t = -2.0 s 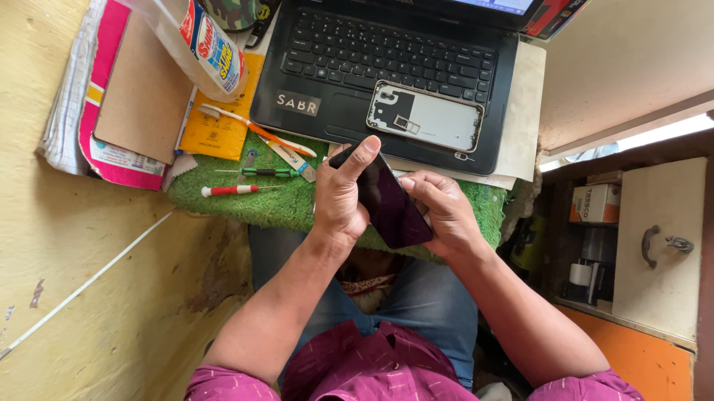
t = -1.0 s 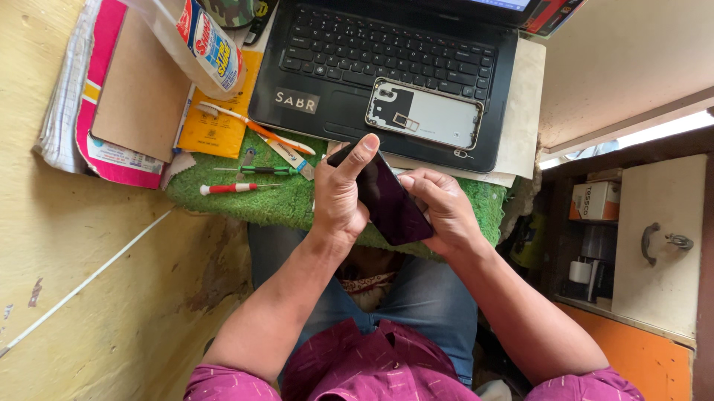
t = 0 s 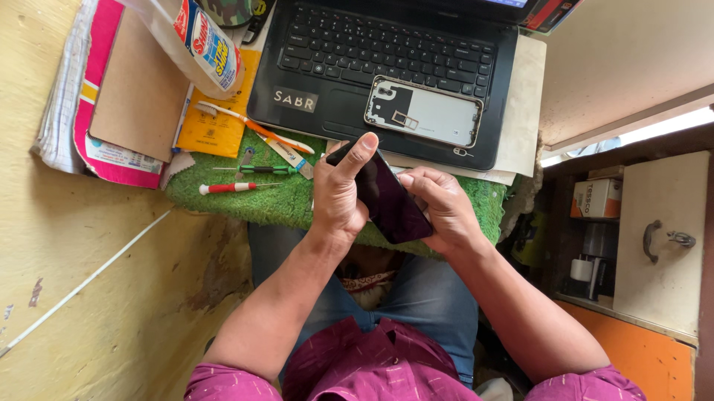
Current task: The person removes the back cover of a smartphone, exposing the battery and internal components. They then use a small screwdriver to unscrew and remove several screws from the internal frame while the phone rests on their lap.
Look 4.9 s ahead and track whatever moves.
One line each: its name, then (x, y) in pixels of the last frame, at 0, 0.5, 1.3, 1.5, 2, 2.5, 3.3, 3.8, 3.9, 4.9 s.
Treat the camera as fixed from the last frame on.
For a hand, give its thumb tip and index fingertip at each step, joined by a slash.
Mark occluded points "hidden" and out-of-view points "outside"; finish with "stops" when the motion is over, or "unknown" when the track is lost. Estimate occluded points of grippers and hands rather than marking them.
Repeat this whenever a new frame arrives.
black smartphone without back cover: (382, 192) (385, 191) (385, 191) (385, 191) (385, 189) (447, 137) (381, 195) (392, 196) stops
left hand: (367, 139)/(354, 156) (370, 139)/(357, 156) (371, 141)/(357, 158) (371, 140)/(358, 155) (359, 153)/(347, 167) (341, 128)/(335, 116) (348, 213)/(331, 166) (367, 213)/(348, 163) (414, 268)/(410, 226) (281, 169)/(275, 170)
right hand: (407, 177)/(403, 182) (409, 176)/(409, 184) (409, 177)/(410, 185) (410, 177)/(413, 187) (445, 189)/(405, 183) (493, 166)/(442, 138) (396, 228)/(401, 154) (414, 233)/(426, 153) (407, 213)/(400, 182) (443, 159)/(444, 150)

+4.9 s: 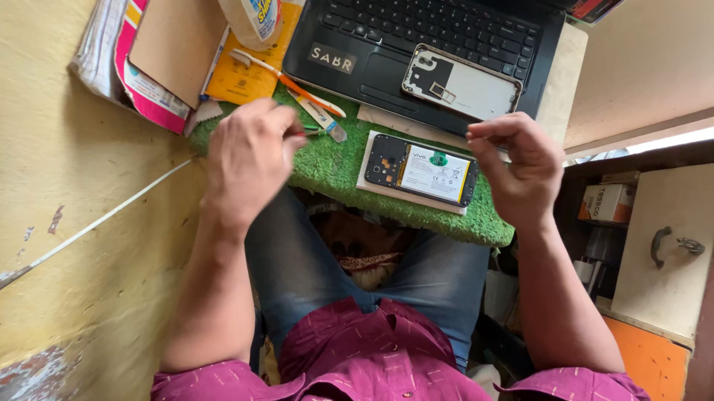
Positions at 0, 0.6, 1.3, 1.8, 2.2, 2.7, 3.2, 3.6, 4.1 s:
red and white screwdriver: hidden (460, 170) (475, 160) (426, 161) (416, 166) (400, 175) (398, 169) (399, 169) (403, 174)
left hand: (303, 133)/(296, 134) (426, 165)/(433, 162) (387, 203)/(403, 129) (392, 204)/(400, 130) (390, 200)/(394, 134) (383, 194)/(394, 140) (392, 199)/(394, 139) stops
right hand: (473, 139)/(475, 129) (475, 184)/(485, 169) (477, 161)/(506, 127) (421, 164)/(441, 128) (408, 170)/(424, 141) (383, 196)/(395, 157) (401, 180)/(393, 155) (396, 175)/(394, 146) (402, 175)/(406, 160)

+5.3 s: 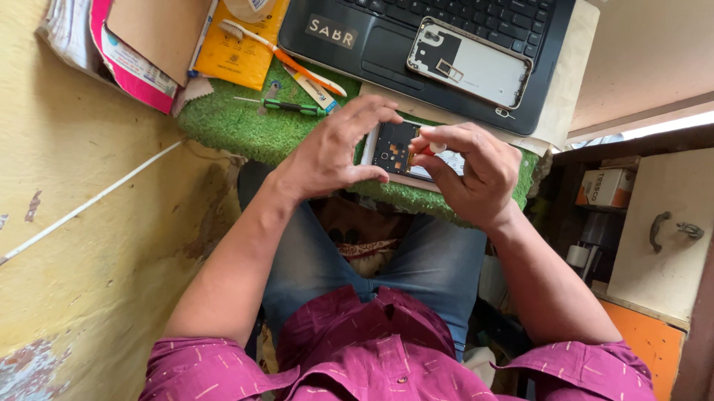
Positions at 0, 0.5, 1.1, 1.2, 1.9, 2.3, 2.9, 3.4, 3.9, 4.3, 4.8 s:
red and white screwdriver: (428, 149) (425, 152) (420, 155) (419, 159) (415, 161) (413, 160) (423, 157) (466, 129) (505, 108) (507, 107) (446, 125)
left hand: (386, 182)/(396, 120) (393, 178)/(396, 152) (393, 175)/(395, 161) (395, 177)/(398, 164) (402, 172)/(399, 159) (401, 180)/(398, 163) (401, 170)/(399, 160) (401, 168)/(396, 162) (437, 45)/(438, 43) (427, 38)/(435, 39) (390, 142)/(395, 126)
right hand: (412, 155)/(424, 127) (414, 155)/(424, 130) (423, 159)/(417, 134) (431, 166)/(414, 145) (408, 169)/(413, 139) (407, 165)/(409, 138) (414, 162)/(426, 125) (481, 123)/(503, 87) (523, 98)/(548, 66) (524, 98)/(550, 69) (451, 123)/(465, 90)

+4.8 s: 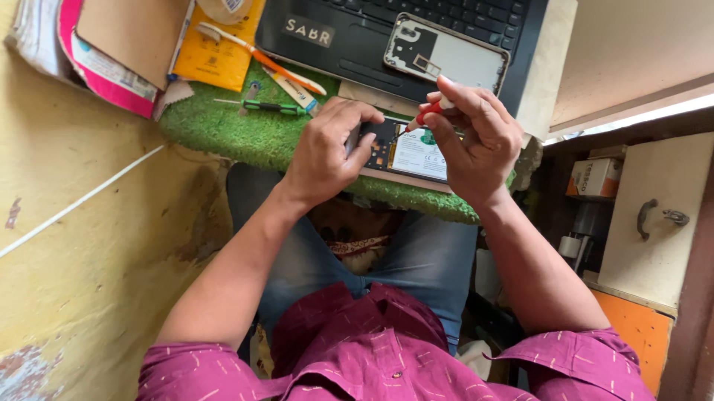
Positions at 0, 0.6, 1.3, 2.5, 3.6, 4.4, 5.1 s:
red and white screwdriver: (424, 117) (422, 116) (407, 119) (407, 123) (405, 122) (427, 120) (476, 132)
left hand: (371, 137)/(374, 120) (368, 138)/(375, 117) (369, 137)/(376, 119) (382, 149)/(381, 135) (386, 141)/(381, 136) (385, 142)/(385, 127) (389, 64)/(383, 56)
right hand: (430, 115)/(441, 81) (426, 112)/(434, 77) (407, 118)/(400, 82) (389, 127)/(398, 94) (403, 119)/(398, 92) (432, 112)/(439, 95) (481, 124)/(493, 106)

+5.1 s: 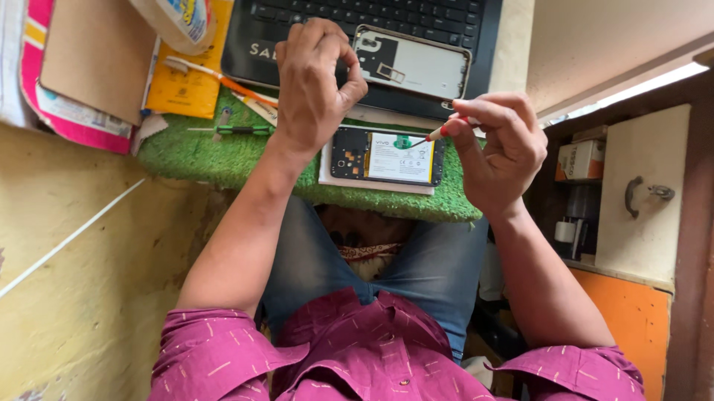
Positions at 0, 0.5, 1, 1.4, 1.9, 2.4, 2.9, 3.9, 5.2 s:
red and white screwdriver: (446, 130) (457, 136) (408, 115) (400, 109) (401, 109) (401, 110) (401, 107) (374, 112) (384, 108)
left hand: (357, 73)/(349, 66) (367, 66)/(365, 61) (366, 190)/(358, 123) (358, 188)/(351, 124) (363, 189)/(357, 123) (363, 189)/(356, 124) (362, 189)/(356, 125) (370, 145)/(369, 125) (373, 129)/(373, 114)
right hand: (450, 122)/(459, 103) (468, 127)/(482, 104) (415, 107)/(425, 82) (403, 101)/(410, 76) (403, 98)/(410, 75) (404, 100)/(410, 74) (400, 103)/(408, 75) (375, 115)/(366, 88) (384, 113)/(375, 72)

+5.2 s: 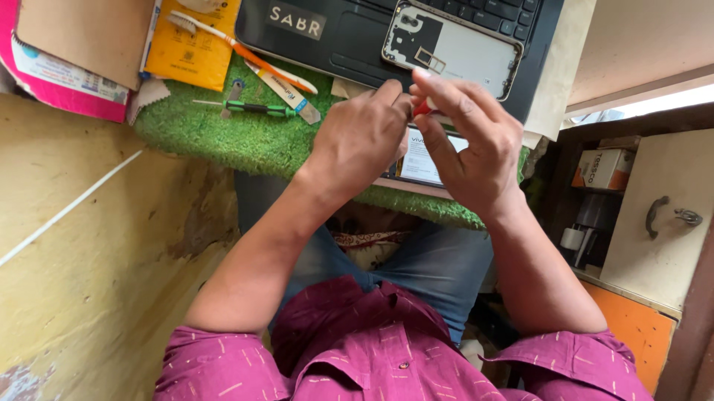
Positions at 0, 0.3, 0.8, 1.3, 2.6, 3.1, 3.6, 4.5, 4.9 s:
red and white screwdriver: (422, 109) (435, 111) (433, 125) (428, 127) (429, 113) (419, 104) (425, 96) (429, 99) (442, 92)
left hand: (401, 122)/(402, 107) (403, 118)/(401, 114) (401, 121)/(398, 115) (401, 119)/(396, 113) (397, 120)/(392, 112) (398, 127)/(400, 106) (401, 124)/(397, 114) (397, 127)/(393, 115) (396, 132)/(391, 122)
right hand: (419, 113)/(420, 71) (441, 112)/(444, 80) (442, 125)/(439, 98) (438, 131)/(431, 105) (435, 119)/(437, 77) (425, 103)/(417, 59) (429, 102)/(423, 54) (438, 107)/(431, 63) (431, 94)/(443, 51)

